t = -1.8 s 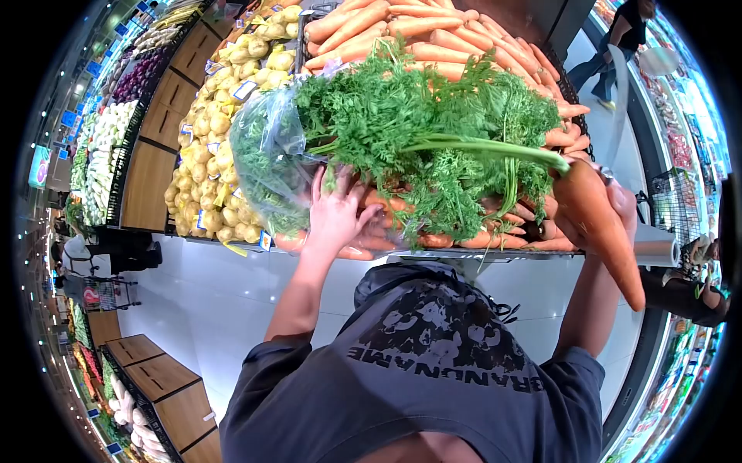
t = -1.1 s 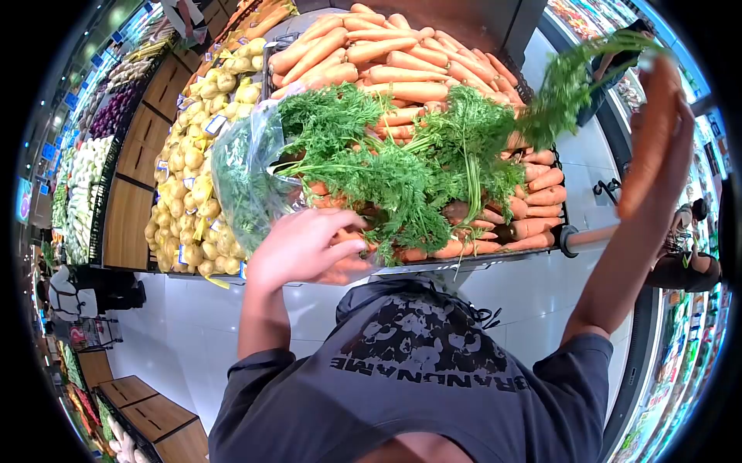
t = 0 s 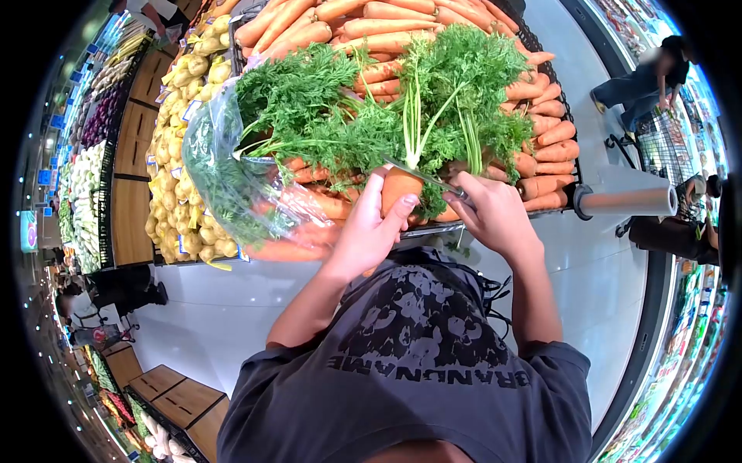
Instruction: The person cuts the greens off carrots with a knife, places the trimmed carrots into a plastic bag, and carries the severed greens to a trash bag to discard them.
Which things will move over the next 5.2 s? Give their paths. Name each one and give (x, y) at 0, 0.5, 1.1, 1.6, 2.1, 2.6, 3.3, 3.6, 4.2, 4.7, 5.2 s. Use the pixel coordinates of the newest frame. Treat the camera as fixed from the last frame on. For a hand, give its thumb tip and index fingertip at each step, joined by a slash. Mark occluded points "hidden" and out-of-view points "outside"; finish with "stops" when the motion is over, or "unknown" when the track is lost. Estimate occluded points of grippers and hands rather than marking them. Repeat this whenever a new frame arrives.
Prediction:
curved knife: (427, 179) (424, 181) (468, 176) (477, 165) (441, 94) outside outside outside (338, 213) (312, 202) (325, 216)
orange carrot: (397, 203) (397, 201) (451, 241) (424, 206) (377, 116) outside (303, 7) hidden hidden hidden hidden
orange carrot: hidden hidden hidden hidden hidden hidden hidden (309, 210) (306, 205) (302, 209) (319, 228)
left hand: (412, 195)/(399, 164) (415, 199)/(396, 169) (463, 265)/(459, 208) (440, 223)/(437, 172) (373, 102)/(350, 73) (287, 144)/(268, 94) (287, 216)/(273, 188) (286, 218)/(281, 189) (269, 231)/(267, 229) (276, 236)/(277, 220) (281, 225)/(276, 205)
right hand: (449, 198)/(464, 193) (448, 199)/(462, 194) (465, 179)/(478, 179) (448, 210)/(452, 191) (397, 161)/(411, 109) (328, 1)/outside outside (341, 33)/(342, 24) (325, 220)/(326, 204) (304, 220)/(307, 188) (323, 247)/(323, 208)

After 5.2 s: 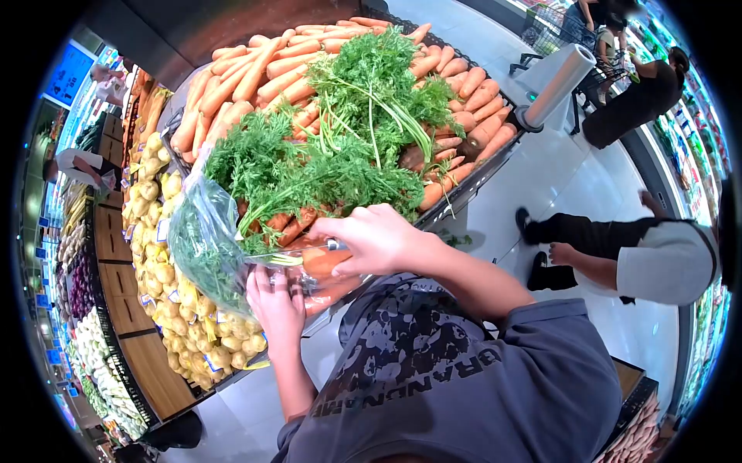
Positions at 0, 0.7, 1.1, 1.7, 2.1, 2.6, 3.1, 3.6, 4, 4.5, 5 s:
curved knife: (327, 243) (422, 211) (549, 105) (553, 27) (469, 94) (462, 119) (448, 127) (403, 107) (398, 107) (393, 112) (400, 78)
orange carrot: (327, 262) (441, 258) (517, 180) (508, 74) (460, 142) (456, 140) (446, 142) (400, 122) (395, 124) (390, 127) (415, 130)
clear plastic bag of carrots: (226, 249) (225, 251) (228, 257) (238, 272) stops
left hand: (292, 287)/(280, 270) (294, 277)/(278, 257) (308, 259)/(293, 254) (479, 107)/(459, 86) (462, 119)/(451, 119) (475, 125)/(450, 123) (473, 133)/(438, 120) (422, 118)/(388, 98) (417, 120)/(382, 99) (412, 125)/(377, 102) (437, 129)/(400, 101)
right hand: (340, 272)/(321, 236) (450, 275)/(437, 233) (539, 184)/(508, 137) (519, 65)/(514, 47) (478, 131)/(472, 108) (485, 125)/(481, 115) (471, 130)/(473, 122) (428, 113)/(428, 105) (422, 113)/(420, 103) (417, 117)/(415, 107) (413, 95)/(415, 94)

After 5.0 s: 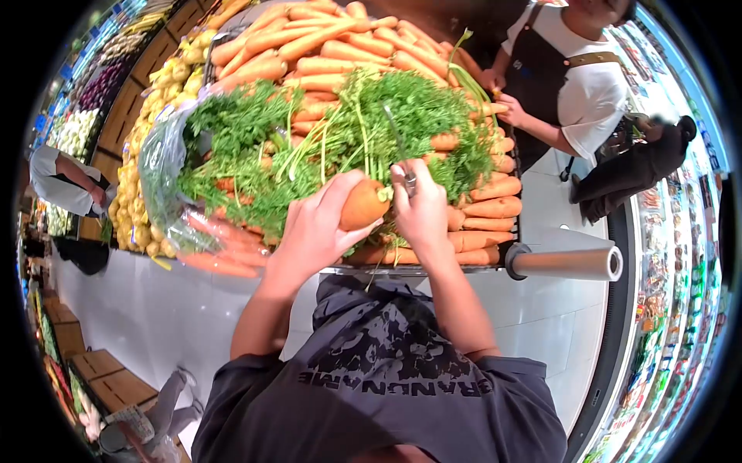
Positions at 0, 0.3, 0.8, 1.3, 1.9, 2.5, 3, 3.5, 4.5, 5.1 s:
curved knife: (400, 145) (509, 126) (425, 159) (425, 164) (419, 113) (411, 23) (405, 22) (403, 43) (322, 165) (239, 213)
orange carrot: (363, 206) (356, 204) (370, 213) (376, 229) (342, 178) (374, 56) (385, 33) (390, 64) hidden hidden
clear plastic bag of carrots: (180, 203) (180, 203) (180, 203) (180, 203) (180, 203) (180, 203) (180, 203) (175, 173) (163, 165) (156, 172)
left hand: (378, 221)/(361, 173) (377, 220)/(360, 168) (386, 230)/(368, 176) (397, 249)/(376, 193) (373, 199)/(345, 146) (322, 51)/(317, 32) (188, 182)/(194, 161) (198, 208)/(196, 212) (190, 201)/(201, 159) (188, 200)/(199, 181)
right hand: (396, 171)/(402, 170) (469, 153)/(468, 145) (399, 213)/(398, 192) (402, 219)/(404, 208) (419, 152)/(420, 139) (386, 78)/(394, 59) (395, 49)/(401, 44) (398, 70)/(405, 59) (320, 199)/(321, 180) (251, 232)/(257, 218)

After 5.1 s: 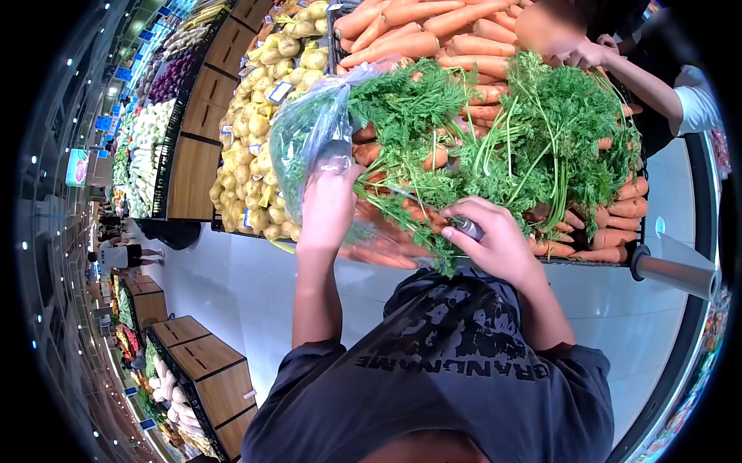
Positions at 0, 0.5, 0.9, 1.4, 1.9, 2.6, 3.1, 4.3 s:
curved knife: (429, 211) (496, 179) (540, 195) (568, 178) (514, 126) (542, 149) (513, 193) (534, 197)
orange carrot: hidden hidden hidden (452, 128) (500, 165) (494, 196) (477, 204) (500, 231)
left hand: (345, 189)/(358, 168) (352, 151)/(360, 131) (364, 110)/(367, 103) (385, 30)/(399, 29) outside (498, 216)/(497, 179) (487, 223)/(475, 201) (483, 257)/(491, 206)
right hand: (448, 233)/(449, 217) (487, 219)/(485, 207) (513, 203)/(511, 186) (515, 200)/(517, 181) (467, 188)/(489, 131) (512, 196)/(515, 173) (527, 210)/(529, 194) (532, 198)/(538, 190)

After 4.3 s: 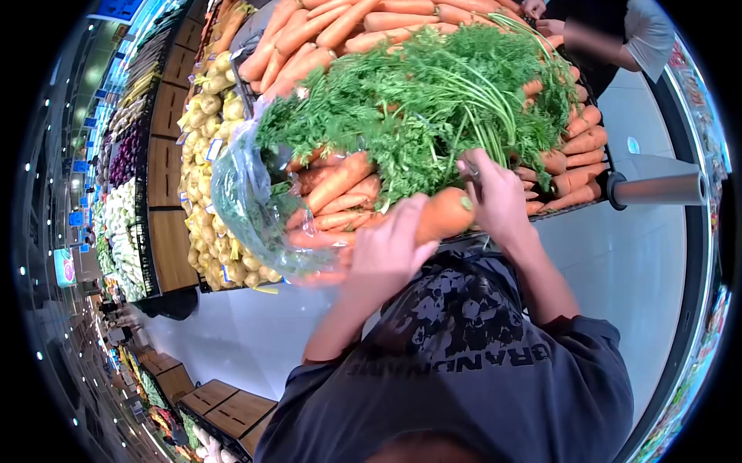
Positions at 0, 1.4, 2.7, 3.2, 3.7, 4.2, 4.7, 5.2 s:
curved knife: (466, 170) outside outside outside (439, 120) (429, 71) (470, 194) (434, 189)
orange carrot: (438, 218) outside (481, 20) hidden hidden hidden hidden hidden
orange carrot: hidden hidden hidden (313, 169) (315, 179) (352, 203) (406, 200) (412, 211)
left hand: (431, 248)/(418, 197) (338, 198)/(325, 178) (346, 190)/(331, 167) (307, 191)/(307, 158) (348, 177)/(348, 147) (369, 220)/(354, 185) (416, 215)/(395, 191) (432, 222)/(411, 201)
right hand: (464, 172)/(467, 162) outside (465, 5)/(475, 8) outside (429, 153)/(426, 96) (426, 85)/(429, 66) (465, 199)/(476, 190) (455, 211)/(472, 205)

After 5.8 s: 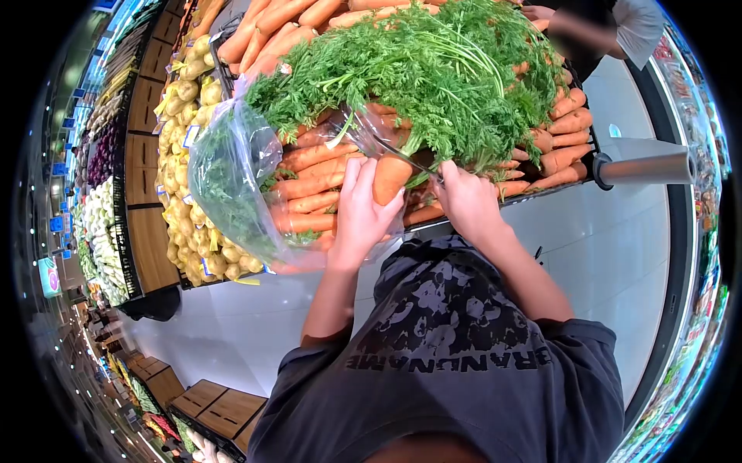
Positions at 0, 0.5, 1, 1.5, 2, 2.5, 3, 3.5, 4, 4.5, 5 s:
curved knife: (408, 159) (399, 157) (441, 134) (509, 101) (564, 13) outside outside outside (541, 55) (483, 173) (467, 188)
orange carrot: (388, 181) (380, 177) (389, 172) (452, 135) (544, 51) outside outside hidden hidden hidden hidden
left hand: (400, 191)/(381, 163) (389, 194)/(378, 156) (399, 183)/(385, 145) (479, 157)/(446, 78) (535, 89)/(514, 10) (364, 80)/(333, 35) (324, 162)/(310, 143) (334, 196)/(312, 169) (319, 204)/(306, 179) (365, 184)/(352, 161) (358, 178)/(359, 159)
right hand: (435, 186)/(447, 175) (425, 182)/(437, 177) (432, 192)/(446, 184) (498, 165)/(504, 135) (556, 54)/(553, 27) outside outside outside (545, 99)/(522, 65) (501, 200)/(494, 178) (485, 214)/(483, 197)

